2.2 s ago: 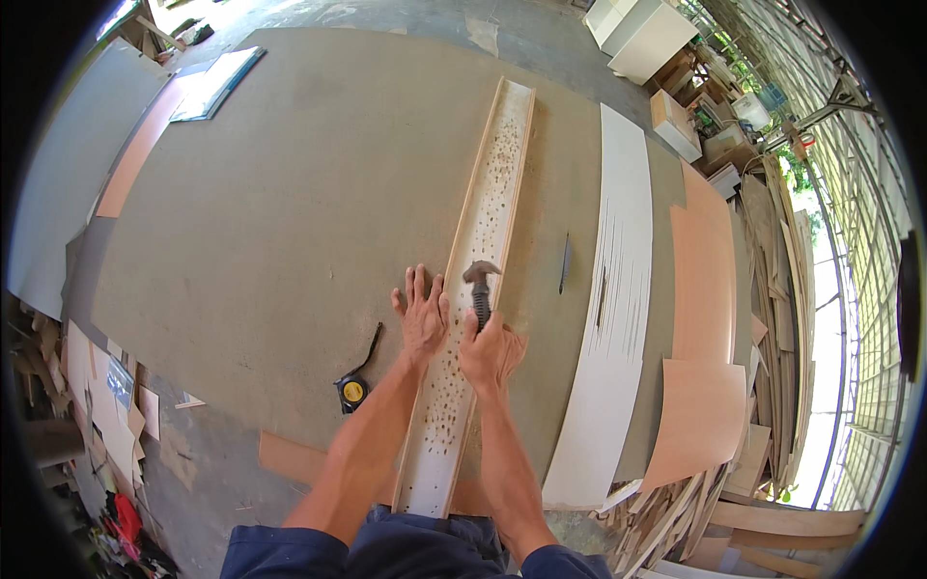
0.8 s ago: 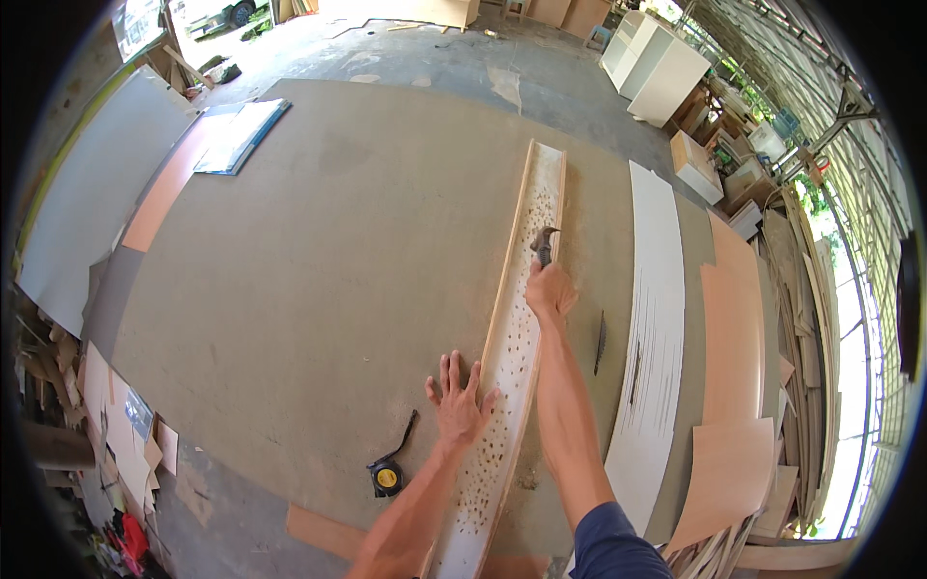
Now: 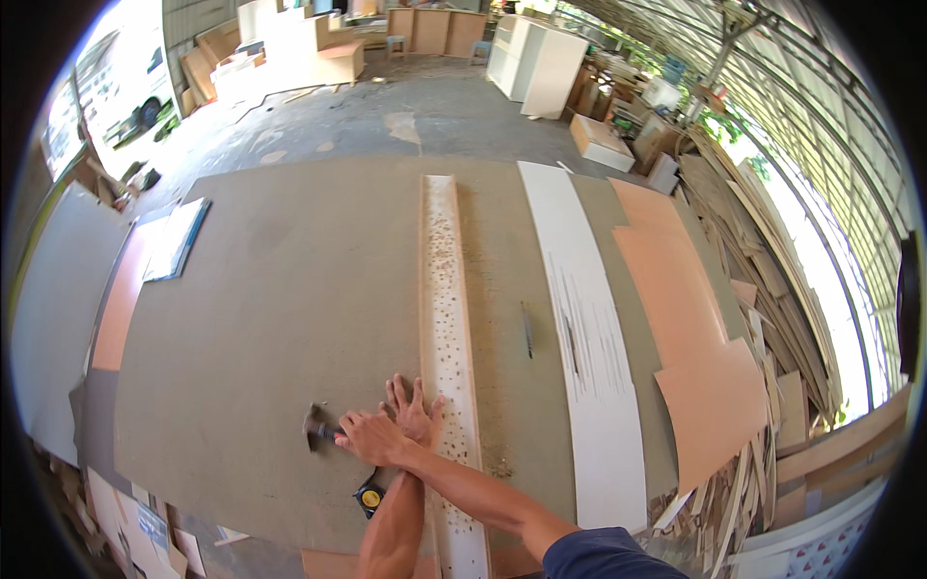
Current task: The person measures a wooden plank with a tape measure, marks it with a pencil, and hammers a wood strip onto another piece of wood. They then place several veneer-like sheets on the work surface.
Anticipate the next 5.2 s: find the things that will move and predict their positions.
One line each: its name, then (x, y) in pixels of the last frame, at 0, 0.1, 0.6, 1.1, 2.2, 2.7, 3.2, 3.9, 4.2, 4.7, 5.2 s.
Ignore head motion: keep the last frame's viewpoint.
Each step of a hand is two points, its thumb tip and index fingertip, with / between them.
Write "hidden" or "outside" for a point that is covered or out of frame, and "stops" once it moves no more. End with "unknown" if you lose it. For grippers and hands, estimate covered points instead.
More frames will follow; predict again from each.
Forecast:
long white laminate sheet with slits: (585, 333) (585, 333) (585, 333) (585, 333) (584, 322) (596, 325) (586, 331) (511, 344) (492, 349) (481, 347) (481, 347)
left hand: (440, 400)/(415, 381) (435, 401)/(410, 382) (428, 412)/(409, 389) (506, 539)/(496, 537) (579, 541)/(564, 531) (611, 542)/(589, 533) (616, 534)/(602, 521) (559, 573)/(533, 560) (530, 575)/(514, 566) (507, 560)/(502, 552) (505, 557)/(503, 552)
right hand: (340, 440)/(349, 426) (376, 433)/(384, 421) (655, 514)/(648, 516) (710, 467)/(697, 464) (727, 437)/(721, 426) (731, 434)/(726, 427) (667, 430)/(651, 424) (579, 472)/(574, 451) (554, 481)/(551, 464) (534, 476)/(539, 450) (530, 476)/(535, 456)

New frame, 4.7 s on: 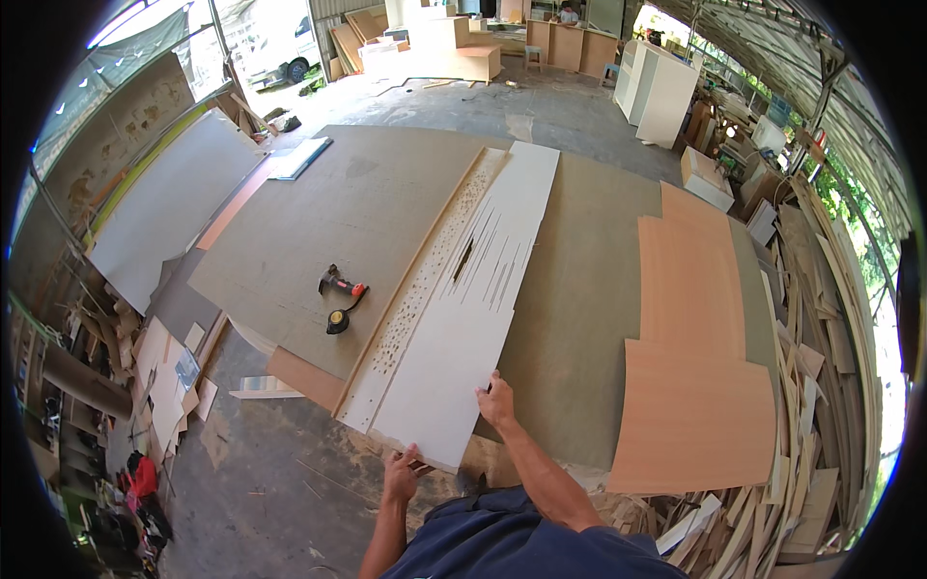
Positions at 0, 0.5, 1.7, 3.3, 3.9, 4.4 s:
long white laminate sheet with slits: (482, 272) (482, 273) (478, 278) (485, 275) (502, 264) (502, 264)
left hand: (410, 446)/(415, 444) (412, 446)/(417, 447) (403, 447)/(407, 452) (412, 436)/(416, 448) (513, 456)/(509, 457) (608, 449)/(600, 439)
right hand: (477, 389)/(494, 371) (475, 390)/(490, 379) (464, 389)/(469, 393) (474, 378)/(475, 381) (653, 454)/(652, 459) (700, 477)/(701, 480)

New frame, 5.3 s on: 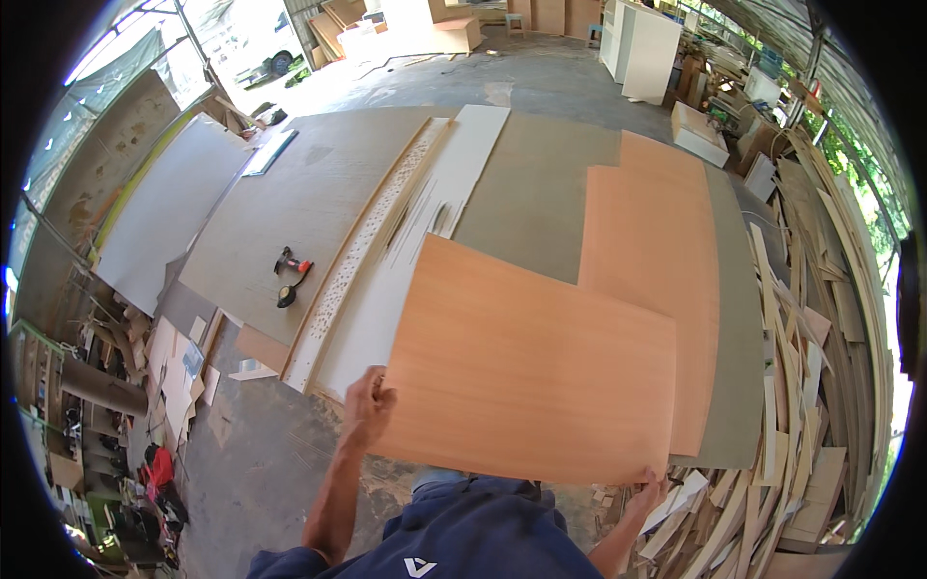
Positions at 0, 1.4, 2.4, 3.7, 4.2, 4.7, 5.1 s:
rectangular orange veneer sheet: (529, 369) (441, 345) (443, 330) (457, 319) (456, 311) (465, 289) (474, 266)
left hand: (387, 393)/(384, 380) (363, 405)/(371, 368) (359, 388)/(372, 364) (352, 372)/(361, 354) (351, 368)/(361, 351) (363, 346)/(370, 331) (375, 322)/(380, 307)
right hand: (648, 469)/(657, 466) (490, 430)/(506, 433) (488, 410)/(506, 413) (489, 403)/(493, 406) (489, 400)/(494, 406) (498, 372)/(498, 378) (507, 343)/(507, 349)

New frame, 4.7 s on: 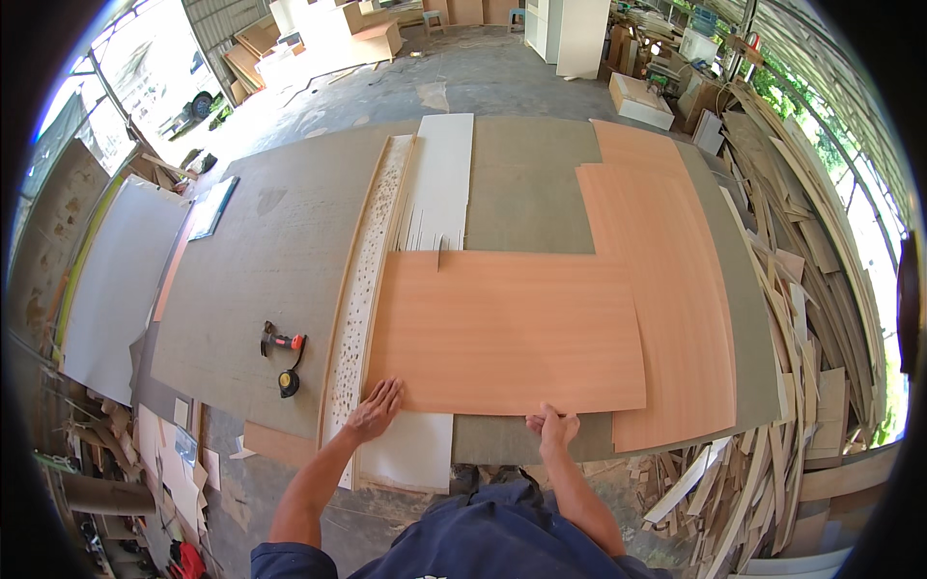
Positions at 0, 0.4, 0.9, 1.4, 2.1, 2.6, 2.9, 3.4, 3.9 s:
rectangular orange veneer sheet: (507, 331) (508, 303) (511, 277) (511, 253) (520, 226) (556, 226) (649, 291) (784, 421) (605, 348)
narrow orange veneer strip: hidden hidden hidden hidden (421, 212) (420, 203) (421, 152) (638, 253) hidden
left hand: (395, 408)/(399, 390) (400, 378)/(401, 360) (404, 350)/(405, 330) (407, 321)/(409, 303) (413, 288)/(415, 271) (405, 272)/(411, 257) (383, 191)/(382, 171) (582, 290)/(596, 275) (471, 380)/(515, 364)
right hand: (547, 402)/(547, 407) (548, 369)/(548, 375) (547, 340)/(550, 344) (548, 312)/(554, 316) (548, 280)/(553, 283) (581, 267)/(584, 266) (690, 334)/(696, 328) (773, 509)/(786, 501) (630, 451)/(638, 442)

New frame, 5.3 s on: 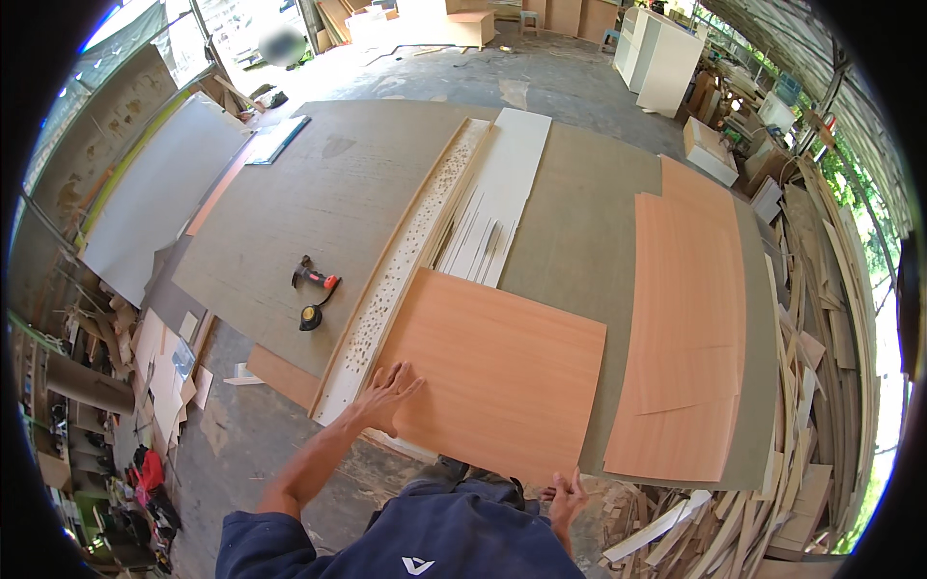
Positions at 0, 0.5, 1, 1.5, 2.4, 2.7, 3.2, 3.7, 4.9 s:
rectangular orange veneer sheet: (492, 373) (496, 357) (500, 353) (500, 346) (508, 313) (516, 298) (524, 270) (533, 248) (607, 281)
left hand: (395, 432)/(419, 376) (392, 423)/(425, 376) (395, 411)/(416, 363) (396, 405)/(419, 354) (406, 366)/(432, 316) (413, 348)/(439, 299) (425, 315)/(452, 269) (436, 288)/(462, 246) (442, 219)/(446, 210)
right hand: (559, 475)/(578, 465) (563, 459)/(582, 450) (563, 448)/(574, 454) (565, 437)/(579, 446) (575, 397)/(586, 406) (579, 379)/(591, 387) (587, 345)/(597, 355) (595, 318)/(601, 327) (655, 337)/(659, 340)

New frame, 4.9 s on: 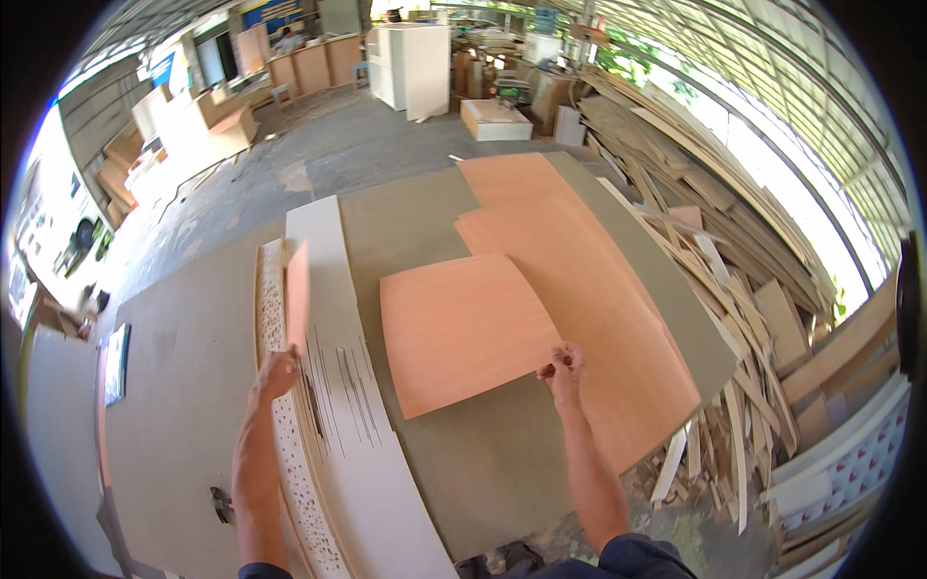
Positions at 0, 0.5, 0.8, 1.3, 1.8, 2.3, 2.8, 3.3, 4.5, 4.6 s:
long white laminate sheet with slits: (345, 388) (345, 388) (345, 388) (345, 388) (345, 388) (345, 388) (345, 388) (331, 392) (409, 345) (410, 344)
rectangular orange veneer sheet: (466, 327) (599, 397) (681, 392) (712, 312) (608, 359) stops
narrow orange veneer strip: (297, 297) (282, 242) (481, 260) (571, 354) hidden hidden hidden hidden hidden hidden
left hand: (282, 375)/(280, 362) (267, 343)/(261, 328) (425, 369)/(426, 341) (522, 407)/(537, 389) (511, 441)/(502, 430) (509, 481)/(506, 471) (435, 573)/(427, 566) outside outside outside
right hand: (546, 345)/(551, 342) (662, 445)/(660, 440) (730, 445)/(730, 439) (731, 405)/(731, 403) (644, 420)/(639, 429) (665, 387)/(667, 383) (652, 405)/(650, 403) (440, 551)/(439, 537) (554, 458)/(552, 468) (562, 459)/(562, 467)

